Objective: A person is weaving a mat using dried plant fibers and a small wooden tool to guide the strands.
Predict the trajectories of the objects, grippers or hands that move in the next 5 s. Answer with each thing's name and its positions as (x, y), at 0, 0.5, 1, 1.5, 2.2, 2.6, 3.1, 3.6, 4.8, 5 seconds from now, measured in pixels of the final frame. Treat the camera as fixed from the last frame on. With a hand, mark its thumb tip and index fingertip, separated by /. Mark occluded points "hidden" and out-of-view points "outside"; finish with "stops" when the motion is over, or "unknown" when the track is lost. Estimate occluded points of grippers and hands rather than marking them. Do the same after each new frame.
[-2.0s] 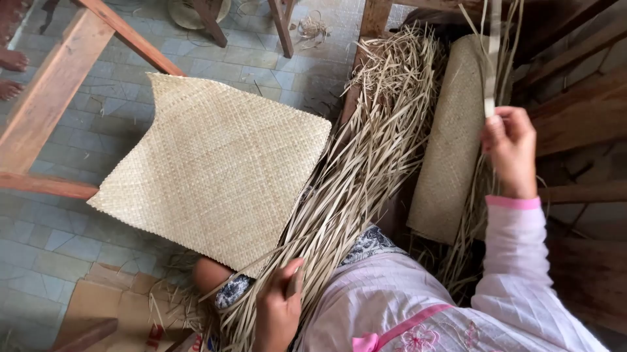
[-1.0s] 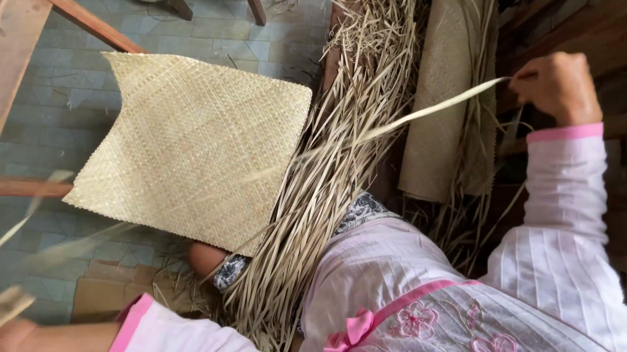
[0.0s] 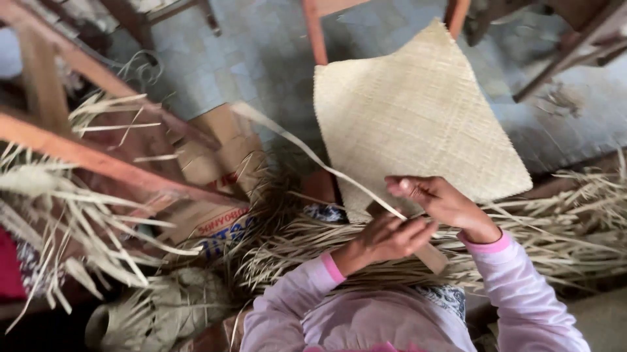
flat wooden tool: (416, 244) (423, 252) (408, 176) (399, 155) (336, 112) (425, 163) (418, 160) (369, 119) (388, 134) (351, 113)
long dried fiber strip: (328, 168) (356, 149) (342, 172) (390, 187) (398, 160) (413, 190) (408, 192) (388, 178) (396, 183) (397, 180)
left hand: (428, 230)/(440, 220) (425, 239)/(440, 225) (422, 175)/(406, 180) (406, 159)/(393, 173) (351, 113)/(345, 117) (446, 165)/(420, 172) (432, 163)/(412, 176) (387, 126)/(366, 136) (403, 137)/(386, 151) (365, 114)/(350, 125)
right hand: (401, 182)/(386, 188) (397, 164)/(395, 160) (407, 194)/(414, 207) (398, 192)/(397, 200) (436, 193)/(432, 200) (415, 190)/(417, 201) (404, 190)/(405, 200) (407, 206)/(407, 215) (407, 200)/(407, 210) (429, 207)/(422, 213)

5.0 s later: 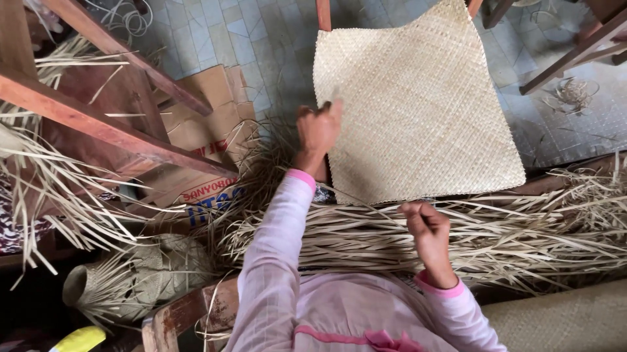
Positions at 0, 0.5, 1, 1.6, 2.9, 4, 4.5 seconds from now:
flat wooden tool: (334, 101) (405, 221) (407, 177) (389, 169) (361, 113) (399, 158) (360, 126)
long dried fiber strip: (377, 176) (383, 158) (402, 193) (384, 192) (390, 154) (388, 188) (369, 175)
left hand: (349, 102)/(333, 114) (422, 200)/(424, 190) (411, 181)/(400, 169) (396, 174)/(383, 178) (376, 119)/(377, 122) (410, 166)/(399, 163) (378, 131)/(364, 133)
right hand: (407, 206)/(399, 212) (410, 192)/(415, 207) (399, 196)/(401, 203) (380, 199)/(385, 206) (407, 182)/(404, 187) (383, 189)/(383, 193) (380, 198)/(378, 204)

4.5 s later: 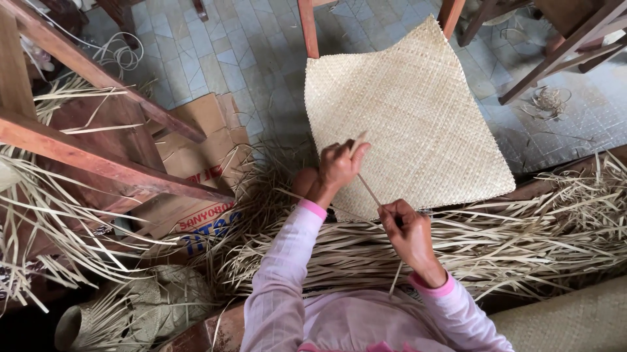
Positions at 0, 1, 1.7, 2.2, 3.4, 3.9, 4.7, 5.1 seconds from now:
flat wooden tool: (357, 145) (412, 218) (162, 201) hidden (374, 151) (423, 145) (411, 155) (347, 122)
long dried fiber strip: (369, 191) (325, 272) (282, 196) (277, 202) (382, 131) (351, 133) (355, 156) (378, 178)
left hand: (374, 148)/(361, 151) (413, 236)/(404, 245) (158, 174)/(144, 169) (21, 201)/(11, 218) (404, 154)/(405, 160) (444, 157)/(417, 169) (425, 160)/(410, 170) (357, 123)/(349, 134)
right hand: (381, 212)/(380, 218) (368, 258)/(361, 243) (465, 235)/(457, 236) (472, 223)/(473, 221) (432, 173)/(432, 171) (428, 179)/(428, 176) (409, 192)/(409, 195) (422, 223)/(420, 222)

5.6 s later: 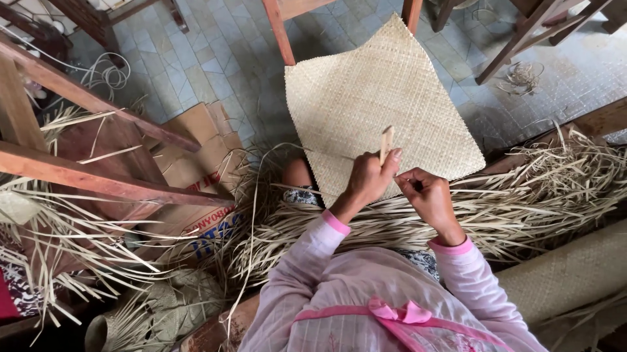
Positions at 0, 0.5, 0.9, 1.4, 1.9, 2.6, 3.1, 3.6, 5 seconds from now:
flat wooden tool: (385, 147) (383, 152) (315, 118) (353, 154) (389, 167) (380, 152) (321, 129) (374, 132) (385, 143)
long dried fiber strip: (338, 155) (335, 170) (357, 171) (327, 134) (351, 156) (346, 161) (359, 174) (380, 174) (328, 156)
left hand: (401, 153)/(396, 172) (392, 156)/(381, 170) (325, 120)/(322, 137) (370, 149)/(374, 153) (402, 164)/(399, 167) (393, 153)/(387, 163) (333, 130)/(329, 139) (384, 140)/(374, 150) (399, 134)/(398, 153)
right hand: (399, 182)/(395, 182) (389, 194)/(387, 195) (414, 212)/(411, 211) (408, 172)/(402, 174) (392, 185)/(388, 193) (392, 189)/(389, 195) (418, 212)/(410, 216) (384, 183)/(385, 167) (412, 178)/(402, 173)

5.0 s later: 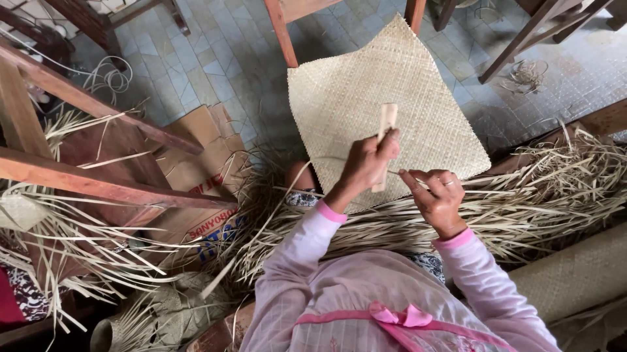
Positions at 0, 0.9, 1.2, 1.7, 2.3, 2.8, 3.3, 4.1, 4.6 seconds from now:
flat wooden tool: (385, 145) (375, 135) (293, 123) (397, 141) (388, 148) (361, 136) (318, 116) (321, 112) (385, 179)
long dried fiber strip: (328, 158) (382, 177) (376, 184) (338, 164) (340, 151) (378, 175) (372, 154) (369, 151) (394, 188)
left hand: (399, 136)/(398, 155) (389, 143)/(377, 147) (303, 125)/(301, 140) (407, 148)/(406, 164) (399, 157)/(399, 170) (371, 138)/(362, 144) (326, 118)/(324, 133) (334, 111)/(333, 109) (397, 178)/(386, 184)
right hand: (413, 179)/(402, 175) (398, 193)/(397, 194) (462, 213)/(457, 206) (412, 182)/(411, 180) (400, 184)/(399, 184) (391, 192)/(392, 193) (470, 179)/(477, 169) (397, 171)/(392, 176) (393, 191)/(394, 197)

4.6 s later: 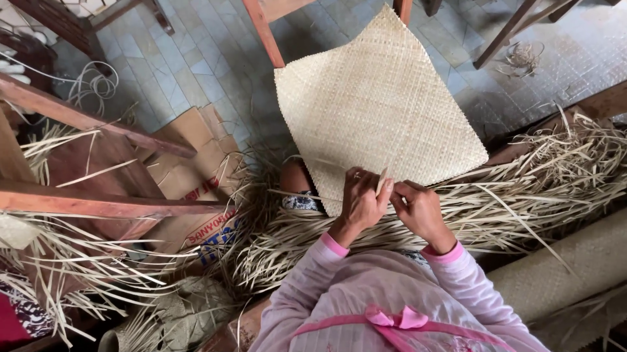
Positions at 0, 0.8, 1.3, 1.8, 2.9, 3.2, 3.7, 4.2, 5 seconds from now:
flat wooden tool: (381, 183) (378, 161) (315, 116) (389, 189) (334, 140) (307, 134) (373, 145) (349, 135) (371, 144)
long dried fiber strip: (392, 191) (385, 191) (372, 189) (402, 196) (377, 193) (377, 191) (377, 178) (368, 184) (385, 177)
left hand: (394, 181)/(383, 188) (391, 162)/(382, 171) (327, 119)/(316, 127) (401, 196)/(401, 199) (344, 143)/(340, 150) (316, 137)/(314, 142) (379, 153)/(373, 166) (360, 144)/(352, 152) (385, 133)/(389, 147)
right hand: (391, 192)/(392, 199) (387, 194)/(385, 201) (410, 210)/(403, 214) (409, 195)/(405, 204) (414, 224)/(411, 227) (449, 222)/(442, 220) (376, 186)/(379, 191) (382, 195)/(384, 202) (414, 180)/(401, 177)

